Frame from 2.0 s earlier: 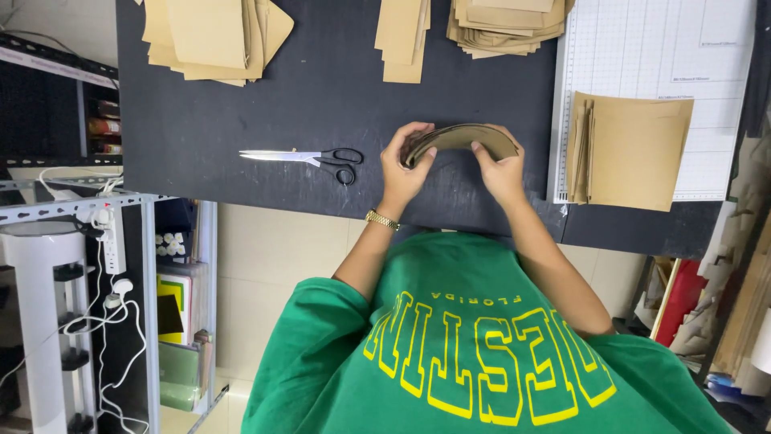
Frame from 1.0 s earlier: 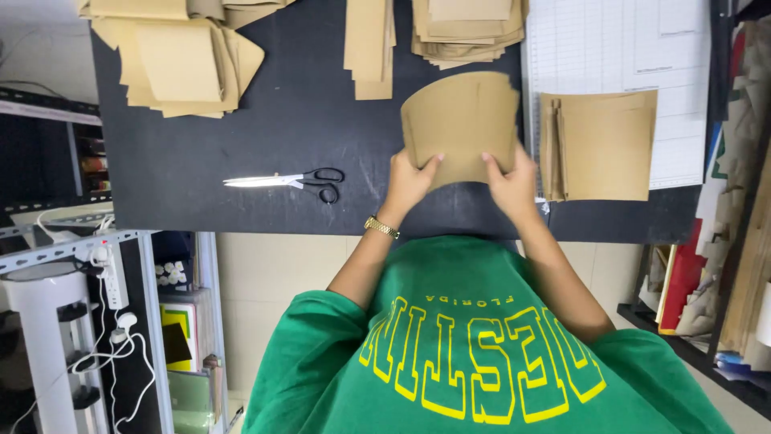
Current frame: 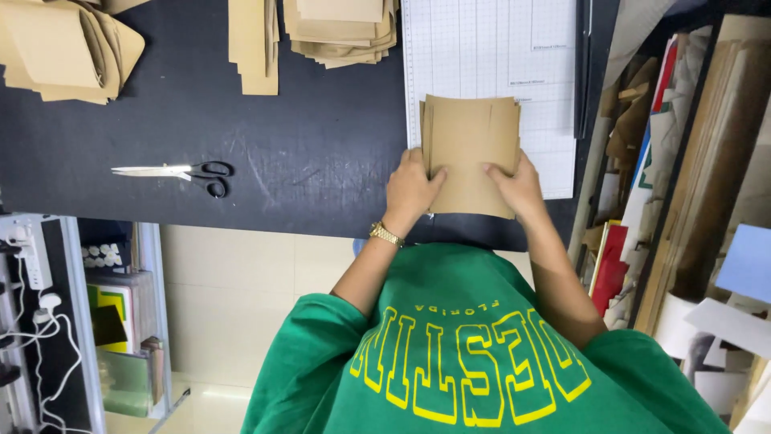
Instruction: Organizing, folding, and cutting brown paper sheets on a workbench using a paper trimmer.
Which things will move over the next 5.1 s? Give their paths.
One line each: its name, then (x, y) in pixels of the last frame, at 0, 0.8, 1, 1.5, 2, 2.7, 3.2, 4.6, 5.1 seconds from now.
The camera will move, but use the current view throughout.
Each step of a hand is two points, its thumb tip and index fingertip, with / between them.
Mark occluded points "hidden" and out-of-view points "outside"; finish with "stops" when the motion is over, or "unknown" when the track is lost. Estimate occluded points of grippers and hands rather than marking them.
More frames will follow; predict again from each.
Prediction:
stack of brown paper sheets: (473, 156) (354, 22) outside outside outside outside stops
long brown paper strip: (53, 46) (53, 46) (53, 46) (53, 46) (53, 46) (59, 26) (18, 60) (408, 175) (361, 192)
left hand: (445, 170)/(421, 155) (315, 51)/(296, 27) outside outside outside (100, 33)/(1, 16) (42, 65)/outside (371, 230)/(384, 168) (297, 205)/(330, 179)
right hand: (483, 163)/(502, 150) (383, 48)/(403, 8) outside outside (349, 0)/outside (324, 186)/(316, 152) (323, 185)/(313, 150) (439, 141)/(435, 114) (424, 233)/(406, 219)

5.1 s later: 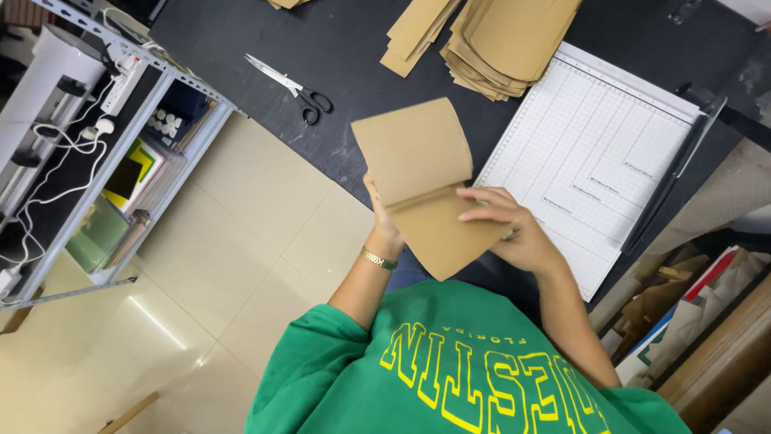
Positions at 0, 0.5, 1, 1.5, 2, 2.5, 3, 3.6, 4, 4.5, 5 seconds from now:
long brown paper strip: (424, 187) (448, 249) (479, 268) (520, 312) (491, 293) (430, 230) (313, 219) (266, 269) (299, 270) (330, 274) (320, 274)
left hand: (369, 165)/(407, 162) (410, 196)/(421, 184) (397, 170)/(405, 162) (375, 170)/(376, 143) (326, 177)/(324, 184) (335, 278)/(331, 283) (286, 257)/(277, 233) (283, 267)/(290, 259) (304, 251)/(312, 241) (339, 285)/(331, 264) (343, 295)/(341, 274)
right hand: (465, 239)/(460, 217) (459, 287)/(463, 278) (555, 335)/(529, 328) (656, 385)/(590, 376) (686, 380)/(626, 381) (478, 216)/(495, 192) (333, 246)/(335, 235) (315, 257)/(298, 244) (321, 290)/(339, 256) (336, 293)/(346, 274) (340, 263)/(341, 265)

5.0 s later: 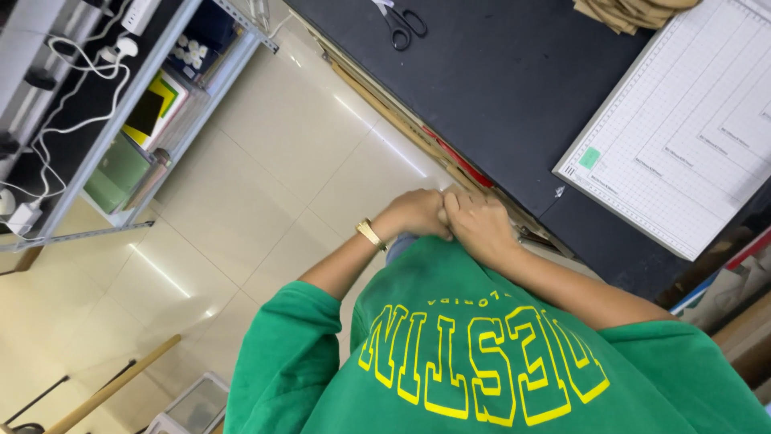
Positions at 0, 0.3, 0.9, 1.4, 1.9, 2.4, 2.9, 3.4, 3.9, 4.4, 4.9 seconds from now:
long brown paper strip: (443, 216) (460, 226) (448, 216) (457, 229) (457, 225) (452, 222) (460, 225) (454, 220) (462, 221) (452, 214) (462, 214)
left hand: (454, 241)/(442, 220) (456, 215)/(454, 215) (456, 227)/(442, 217) (442, 228)/(442, 233) (441, 226)/(438, 229) (441, 226)/(441, 221) (444, 226)/(442, 223) (452, 230)/(448, 221) (447, 216)/(444, 215) (433, 209)/(430, 204) (440, 202)/(439, 203)
right hand: (456, 206)/(457, 208) (454, 247)/(457, 228) (460, 209)/(460, 203) (450, 245)/(459, 230) (457, 235)/(459, 225) (464, 230)/(466, 220) (454, 241)/(460, 232) (459, 231)/(466, 219) (457, 229)/(462, 216) (497, 152)/(480, 141) (522, 156)/(472, 135)

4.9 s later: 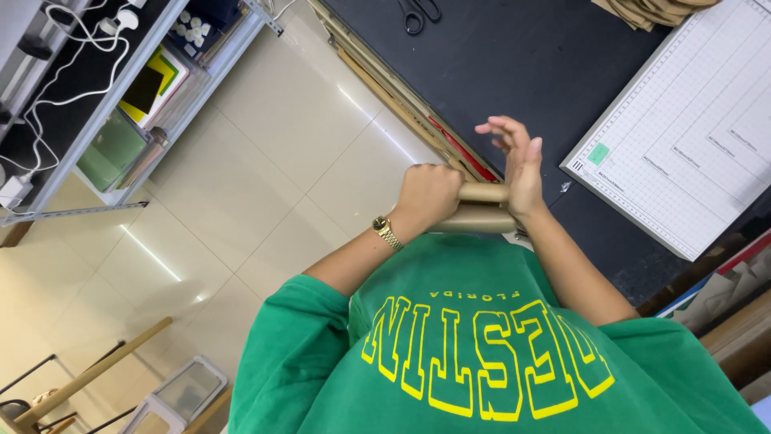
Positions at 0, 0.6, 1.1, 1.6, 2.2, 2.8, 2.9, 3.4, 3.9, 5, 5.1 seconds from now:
long brown paper strip: (472, 201) (471, 210) (460, 209) (473, 208) (462, 203) (459, 202) (466, 198) (460, 212) (468, 207) (465, 179) (465, 177)
left hand: (449, 189)/(447, 190) (457, 184)/(458, 191) (453, 199)/(450, 195) (465, 181)/(466, 184) (459, 204)/(450, 184) (452, 199)/(446, 184) (456, 198)/(455, 183) (447, 202)/(445, 195) (460, 185)/(462, 183) (453, 188)/(451, 182) (453, 185)/(453, 178)
right hand: (540, 143)/(488, 121) (471, 213)/(476, 204) (473, 199)/(474, 188) (469, 211)/(483, 204) (459, 205)/(474, 192) (470, 196)/(471, 181) (464, 206)/(475, 194) (464, 211)/(467, 187) (468, 203)/(480, 196) (478, 175)/(478, 174) (479, 171)/(478, 173)

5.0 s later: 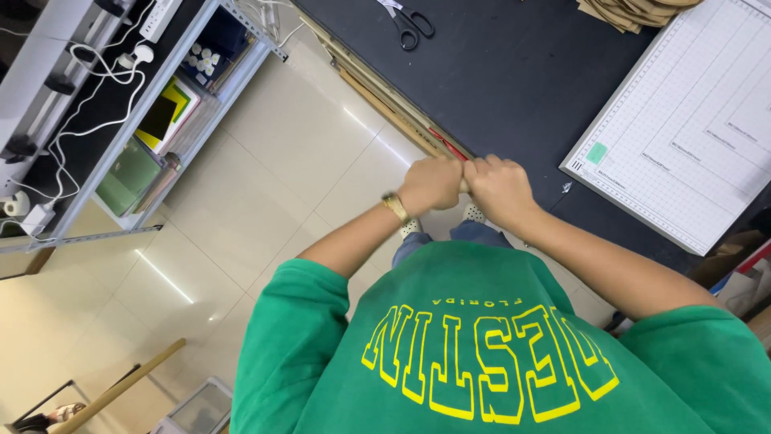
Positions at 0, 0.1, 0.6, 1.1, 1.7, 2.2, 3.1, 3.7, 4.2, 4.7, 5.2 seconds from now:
long brown paper strip: (464, 184) (464, 182) (461, 181) (460, 184) (482, 186) (460, 242) (470, 209) (444, 177) (459, 219) (455, 218) (447, 185)
left hand: (453, 193)/(450, 188) (453, 191)/(453, 184) (450, 196)/(450, 186) (448, 211)/(445, 205) (471, 170)/(471, 173) (507, 176)/(526, 176) (501, 185)/(487, 198) (466, 150)/(463, 173) (489, 225)/(466, 242) (490, 253)/(457, 255) (472, 165)/(463, 192)
right hand: (476, 179)/(477, 178) (477, 175)/(476, 177) (469, 194)/(476, 186) (474, 182)/(475, 176) (470, 212)/(486, 208) (431, 252)/(444, 250) (449, 218)/(458, 219) (450, 169)/(461, 183) (432, 285)/(455, 269) (470, 292)/(476, 276) (432, 203)/(440, 200)

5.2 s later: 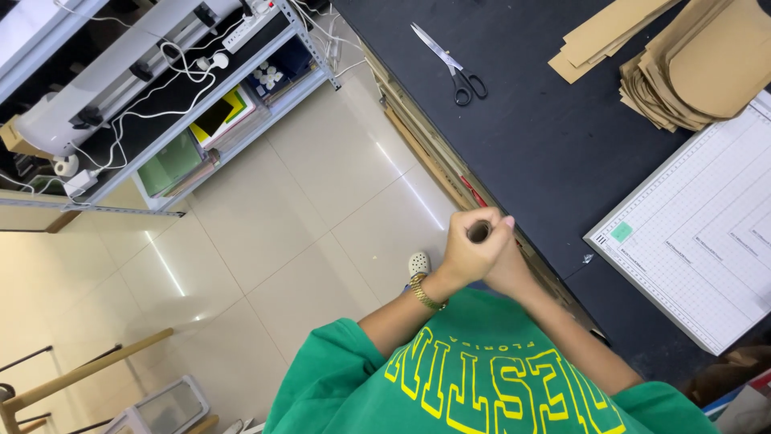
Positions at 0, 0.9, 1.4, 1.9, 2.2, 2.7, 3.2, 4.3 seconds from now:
long brown paper strip: (479, 233) (472, 223) (518, 239) (586, 278) (589, 283) (527, 283) (516, 251) (504, 261)
left hand: (510, 219)/(496, 242) (509, 212)/(496, 232) (556, 242)/(534, 258) (644, 300)/(621, 301) (611, 293)/(655, 235) (524, 269)/(515, 271) (503, 261)/(503, 260) (493, 252)/(490, 256)
right hand: (460, 246)/(467, 246) (465, 237)/(483, 253) (497, 285)/(512, 292) (577, 343)/(586, 332) (604, 330)/(616, 329) (513, 308)/(526, 309) (520, 258)/(524, 255) (501, 285)/(517, 280)

